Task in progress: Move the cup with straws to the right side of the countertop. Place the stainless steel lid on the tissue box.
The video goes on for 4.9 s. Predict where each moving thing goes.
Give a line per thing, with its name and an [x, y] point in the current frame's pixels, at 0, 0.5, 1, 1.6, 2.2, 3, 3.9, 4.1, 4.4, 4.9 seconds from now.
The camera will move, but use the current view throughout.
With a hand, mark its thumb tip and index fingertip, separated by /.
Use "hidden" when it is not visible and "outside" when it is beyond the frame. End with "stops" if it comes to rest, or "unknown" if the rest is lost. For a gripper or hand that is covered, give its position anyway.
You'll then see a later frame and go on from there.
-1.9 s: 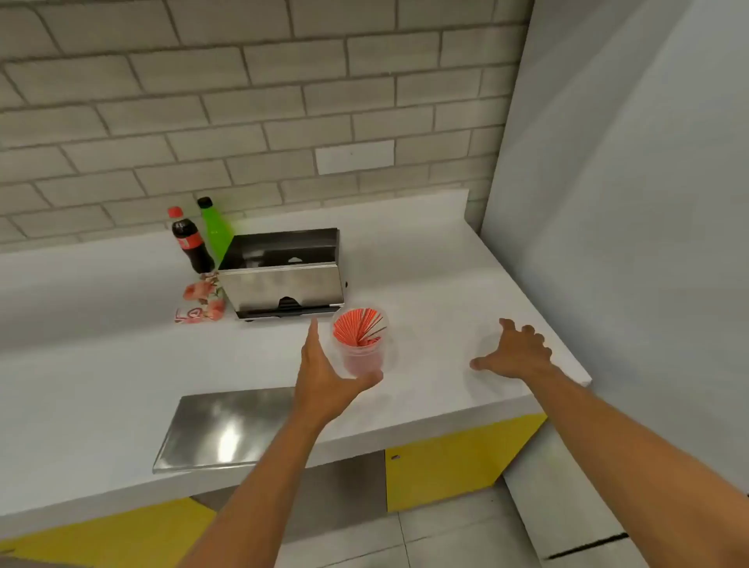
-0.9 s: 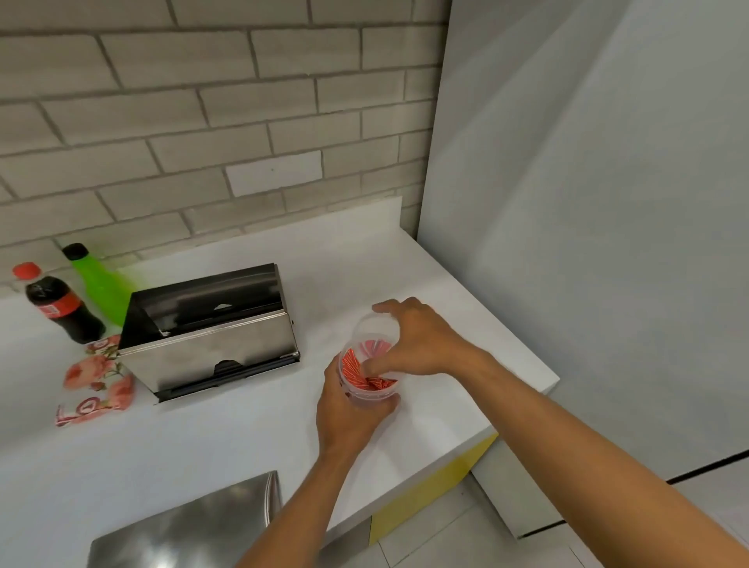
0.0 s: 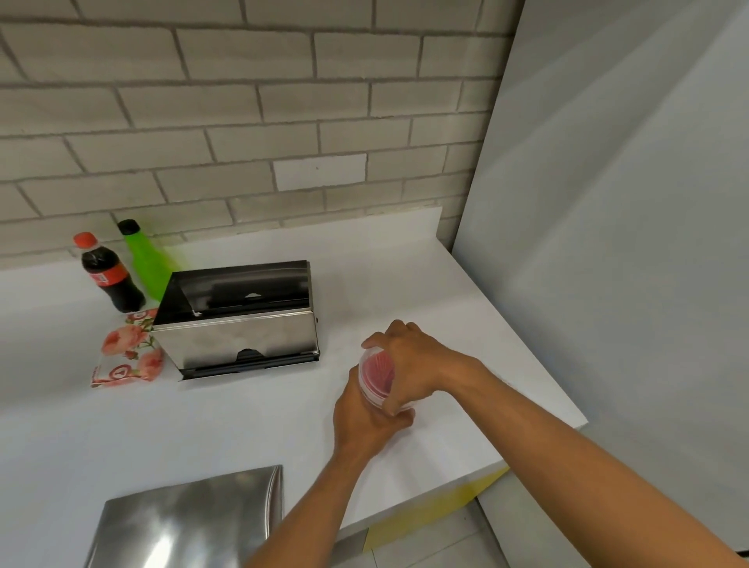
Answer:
stainless steel lid: [187, 523] [187, 523] [187, 523] [187, 523] [187, 523] [189, 546] outside outside [175, 552] [188, 409]
left hand: [418, 416]/[377, 370] [417, 414]/[379, 372] [418, 414]/[377, 373] [418, 415]/[379, 374] [230, 422]/[177, 392] outside outside outside outside/[98, 563] [85, 437]/[86, 413]
right hand: [391, 411]/[366, 341] [378, 422]/[374, 331] [381, 417]/[374, 331] [378, 412]/[373, 337] [269, 467]/[257, 379] outside/[210, 486] outside/[214, 502] outside/[204, 491] outside/[234, 452] [261, 442]/[278, 322]

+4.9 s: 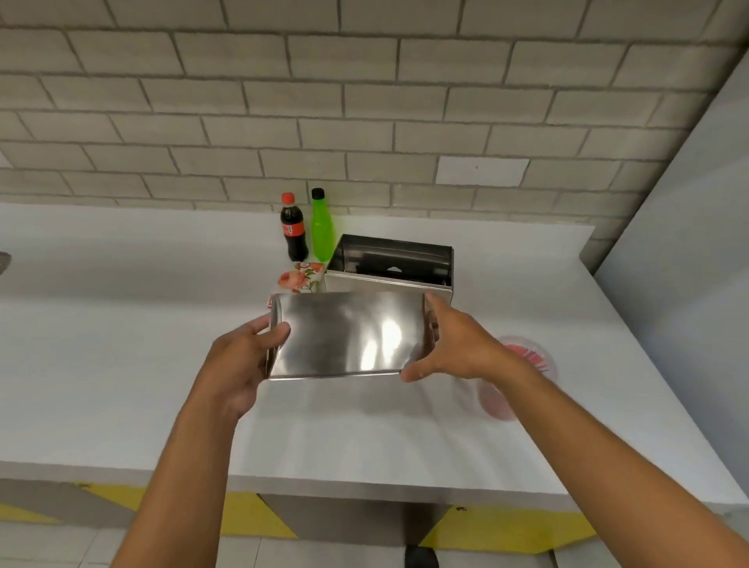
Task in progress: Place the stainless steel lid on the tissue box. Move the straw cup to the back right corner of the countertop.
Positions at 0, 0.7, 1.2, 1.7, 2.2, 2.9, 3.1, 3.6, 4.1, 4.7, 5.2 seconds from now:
clear plastic cup with red straws: [515, 377] [515, 377] [515, 377] [515, 377] [515, 377] [515, 377] [515, 377] [515, 377] [515, 374] [526, 365] [541, 321]
clear plastic cup lid: [525, 358] [525, 358] [525, 358] [525, 358] [525, 358] [525, 358] [525, 358] [525, 358] [523, 360] [532, 353] [548, 311]
stainless steel lid: [349, 335] [401, 262] [396, 255] [393, 258] [389, 259] stops
left hand: [285, 329]/[284, 316] [359, 238]/[354, 251] [356, 233]/[349, 252] [354, 234]/[345, 252] [351, 240]/[340, 257] [350, 242]/[339, 263] [354, 239]/[336, 244] [455, 301]/[448, 258] [518, 409]/[516, 317] [537, 387]/[525, 323] [561, 338]/[536, 290]
right hand: [401, 378]/[427, 289] [442, 300]/[461, 244] [436, 287]/[453, 256] [427, 289]/[449, 265] [418, 291]/[445, 264] [419, 292]/[443, 270] [418, 293]/[442, 259] [475, 335]/[498, 292] [516, 390]/[545, 340] [532, 372]/[552, 336] [555, 327]/[559, 296]

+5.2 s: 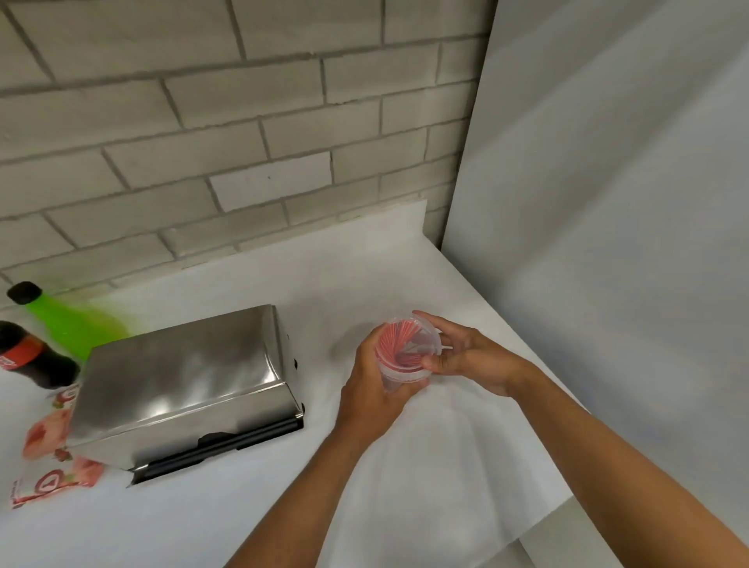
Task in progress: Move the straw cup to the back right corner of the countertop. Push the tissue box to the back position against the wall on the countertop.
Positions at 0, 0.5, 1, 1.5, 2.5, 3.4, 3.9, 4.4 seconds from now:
clear plastic cup with red straws: [406, 351] [391, 293] [380, 261] [375, 249] [371, 257] stops
clear plastic cup lid: [408, 343] [392, 285] [380, 254] [374, 242] hidden [368, 240] stops
stainless steel lid: [179, 372] [179, 372] [179, 372] [179, 372] [179, 372] [188, 366] [203, 345] [222, 304]
stainless steel tissue box: [193, 419] [193, 419] [193, 419] [193, 419] [193, 419] [207, 407] [220, 387] [240, 341]
left hand: [431, 380]/[387, 324] [424, 304]/[373, 269] [408, 270]/[363, 243] [401, 255]/[359, 231] [337, 251]/[259, 204] [190, 468]/[119, 329] [203, 421]/[158, 316] [228, 369]/[181, 276]
right hand: [421, 366]/[414, 316] [410, 293]/[399, 267] [396, 256]/[389, 240] [391, 244]/[386, 228] [336, 228]/[334, 199] [225, 442]/[198, 312] [235, 410]/[204, 297] [257, 357]/[218, 261]

